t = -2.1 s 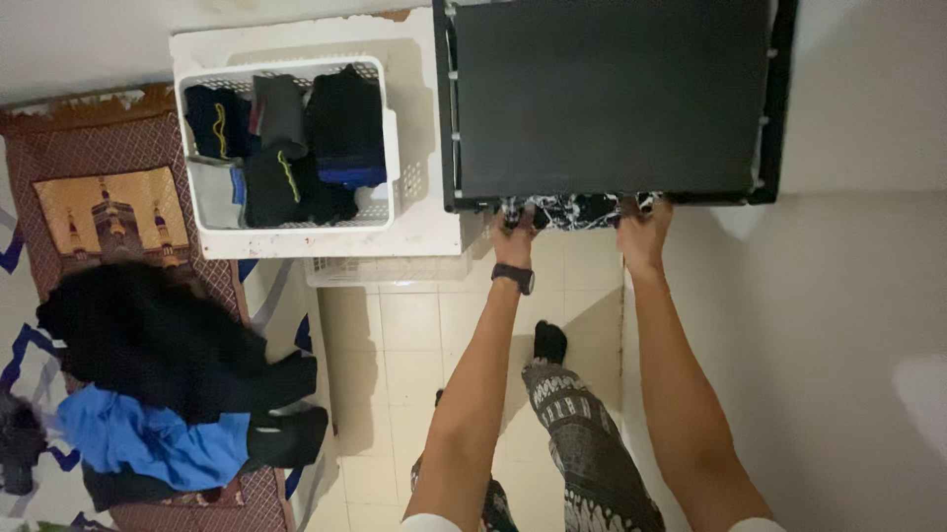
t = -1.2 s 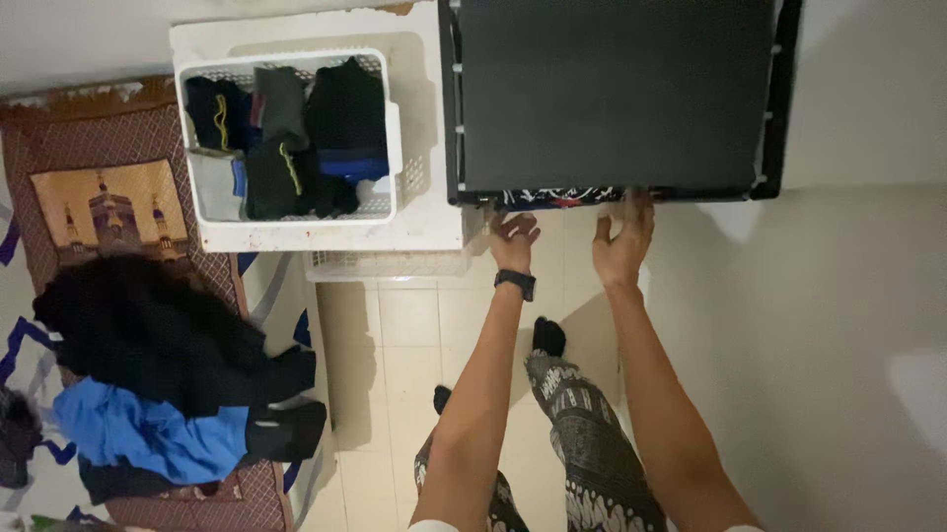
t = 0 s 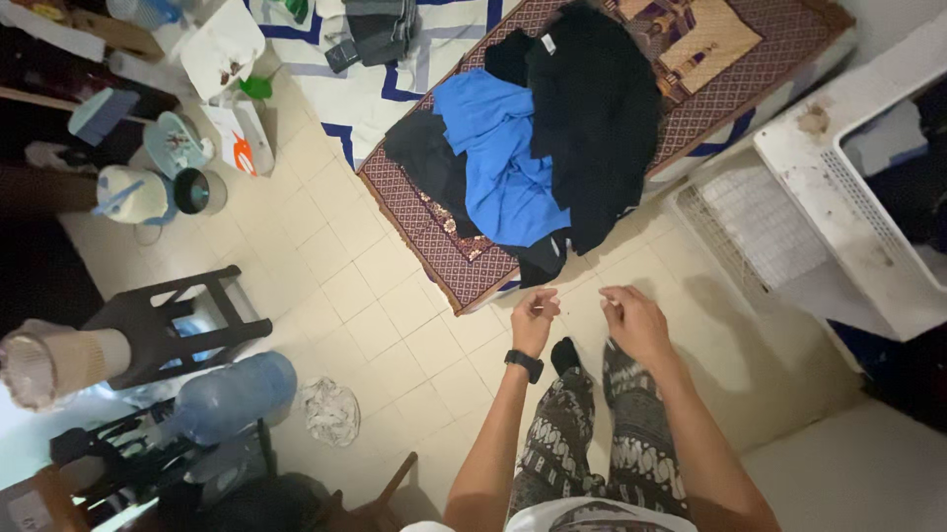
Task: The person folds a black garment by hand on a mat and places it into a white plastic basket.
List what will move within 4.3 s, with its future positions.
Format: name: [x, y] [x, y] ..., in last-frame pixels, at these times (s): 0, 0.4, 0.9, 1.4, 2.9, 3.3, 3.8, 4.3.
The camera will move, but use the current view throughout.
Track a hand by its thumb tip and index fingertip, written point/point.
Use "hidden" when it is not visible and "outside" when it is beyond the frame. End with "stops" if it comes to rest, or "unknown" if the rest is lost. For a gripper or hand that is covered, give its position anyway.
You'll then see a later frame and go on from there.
black T-shirt with logo: [592, 103] [592, 103] [545, 116] [523, 116] [491, 121] [472, 146] [480, 206] [529, 231]
left hand: [553, 301]/[555, 291] [504, 241]/[505, 235] [509, 172]/[506, 170] [480, 159]/[498, 163] [460, 130]/[455, 133] [388, 174]/[386, 211] [368, 183]/[386, 218] [480, 240]/[469, 212]
right hand: [605, 303]/[603, 294] [521, 171]/[523, 160] [537, 128]/[546, 123] [515, 157]/[537, 159] [461, 99]/[466, 86] [498, 91]/[512, 91] [470, 249]/[478, 230] [486, 214]/[531, 238]

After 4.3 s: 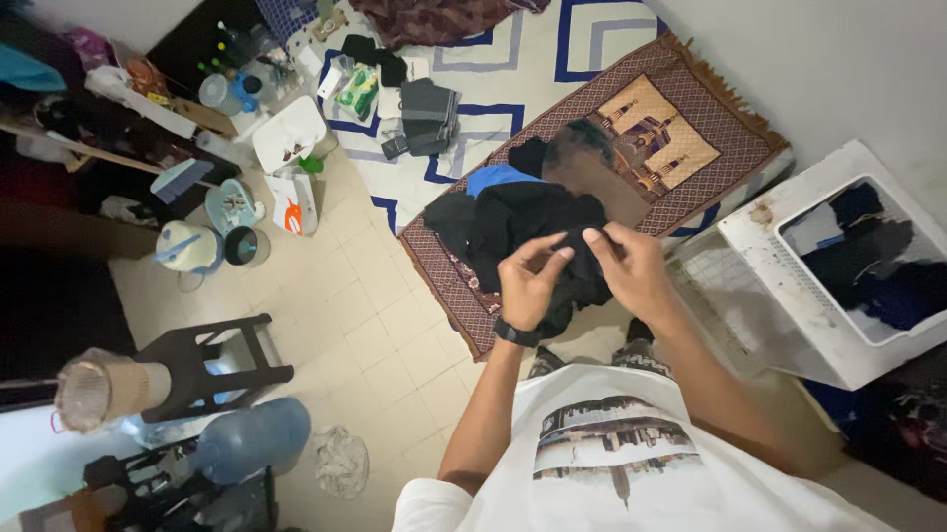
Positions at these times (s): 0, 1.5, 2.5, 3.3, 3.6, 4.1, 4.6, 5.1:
black T-shirt with logo: [580, 269] [557, 223] [600, 237] [622, 242] [615, 254] [625, 252] [600, 268] [607, 259]
left hand: [567, 254]/[562, 237] [505, 187]/[510, 189] [545, 229]/[561, 233] [579, 255]/[583, 249] [574, 248]/[582, 244] [616, 292]/[602, 251] [557, 244]/[561, 259] [582, 238]/[565, 234]
right hand: [589, 232]/[607, 254] [571, 277]/[584, 244] [598, 281]/[613, 236] [632, 238]/[630, 202] [625, 236]/[627, 215] [630, 222]/[638, 211] [620, 279]/[630, 272] [614, 250]/[611, 243]

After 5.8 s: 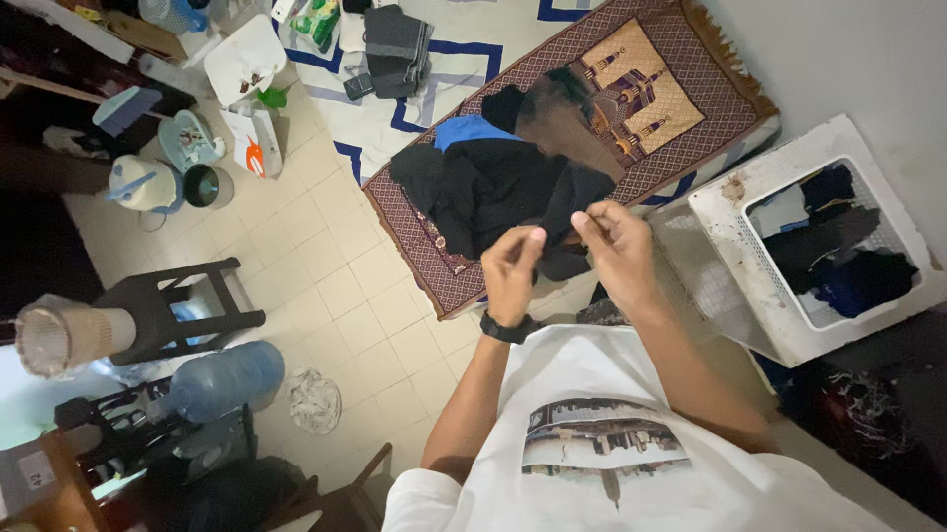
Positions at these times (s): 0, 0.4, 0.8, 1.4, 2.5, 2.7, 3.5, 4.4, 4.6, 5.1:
black T-shirt with logo: [570, 219] [554, 244] [563, 242] [561, 231] [578, 238] [566, 232] [581, 242] [572, 237] [583, 249] [586, 242]
left hand: [540, 233]/[543, 234] [514, 226]/[520, 230] [513, 244]/[506, 229] [495, 231]/[477, 209] [526, 239]/[524, 214] [521, 228]/[520, 213] [567, 260]/[557, 224] [532, 246]/[527, 229] [551, 265]/[546, 233] [549, 267]/[549, 235]
right hand: [577, 218]/[579, 225] [571, 228]/[573, 222] [608, 201]/[605, 196] [594, 243]/[611, 197] [605, 242]/[601, 211] [618, 238]/[618, 199] [595, 244]/[592, 216] [625, 248]/[614, 212] [612, 229]/[615, 197] [605, 227]/[615, 195]

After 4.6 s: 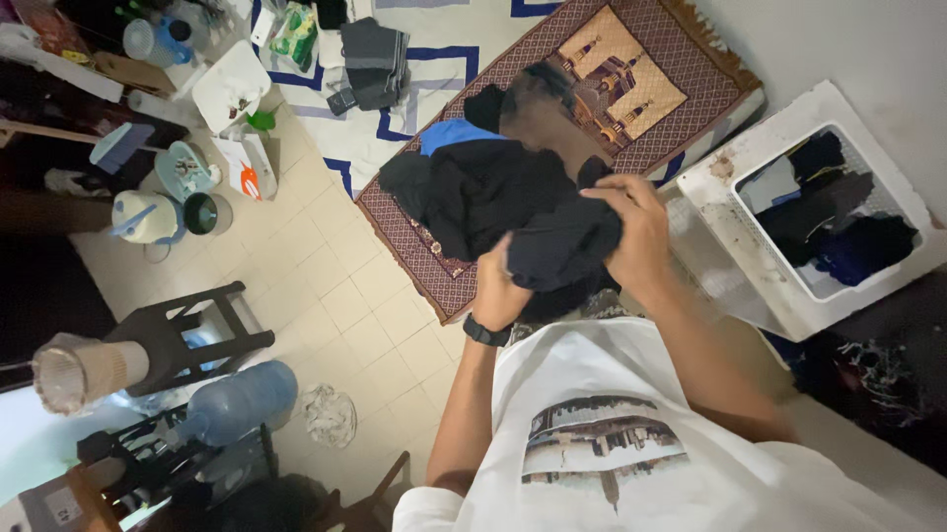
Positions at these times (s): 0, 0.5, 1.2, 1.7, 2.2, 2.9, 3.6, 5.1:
black T-shirt with logo: [562, 248] [565, 241] [549, 278] [579, 239] [574, 239] [561, 235] [507, 237] [504, 251]
left hand: [534, 267]/[526, 235] [532, 268]/[529, 237] [503, 235]/[508, 209] [527, 252]/[522, 261] [492, 235]/[490, 232] [419, 230]/[436, 235] [464, 224]/[463, 230] [482, 265]/[492, 243]
right hand: [589, 226]/[587, 195] [582, 225]/[589, 192] [582, 331]/[567, 304] [585, 244]/[565, 219] [612, 223]/[563, 211] [655, 173]/[663, 165] [566, 223]/[568, 208] [549, 220]/[548, 208]

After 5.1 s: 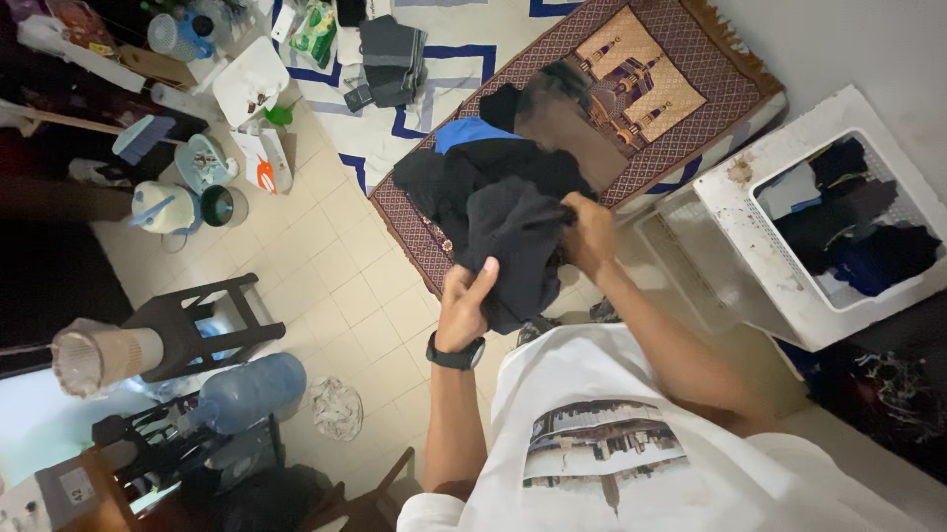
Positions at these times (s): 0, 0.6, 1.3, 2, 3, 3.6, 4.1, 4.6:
black T-shirt with logo: [515, 248] [536, 235] [552, 215] [599, 228] [547, 242] [540, 249] [542, 235] [528, 241]
left hand: [493, 261]/[503, 239] [399, 232]/[402, 249] [454, 228]/[425, 237] [534, 243]/[524, 244] [502, 222]/[544, 207] [522, 248]/[531, 228] [469, 234]/[468, 231] [483, 240]/[491, 228]
right hand: [562, 219]/[561, 207] [643, 156]/[641, 160] [619, 154]/[621, 172] [643, 140]/[646, 160] [573, 246]/[562, 247] [567, 222]/[542, 227] [637, 179]/[657, 187] [607, 222]/[616, 179]

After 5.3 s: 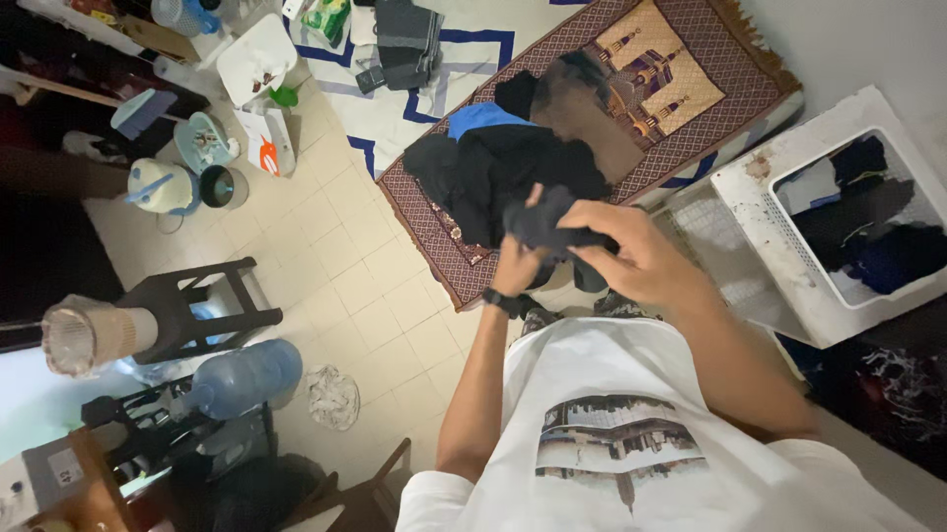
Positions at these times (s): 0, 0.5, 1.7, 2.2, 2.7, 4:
black T-shirt with logo: [555, 229] [642, 213] [525, 179] [604, 234] [574, 281] [566, 272]
left hand: [549, 246]/[538, 196] [496, 220]/[505, 208] [479, 169]/[476, 180] [584, 251]/[565, 221] [547, 236]/[535, 216] [530, 226]/[540, 199]
right hand: [581, 249]/[569, 233] [755, 148]/[757, 157] [593, 240]/[616, 245] [621, 165]/[601, 168] [607, 244]/[603, 236] [586, 258]/[588, 242]

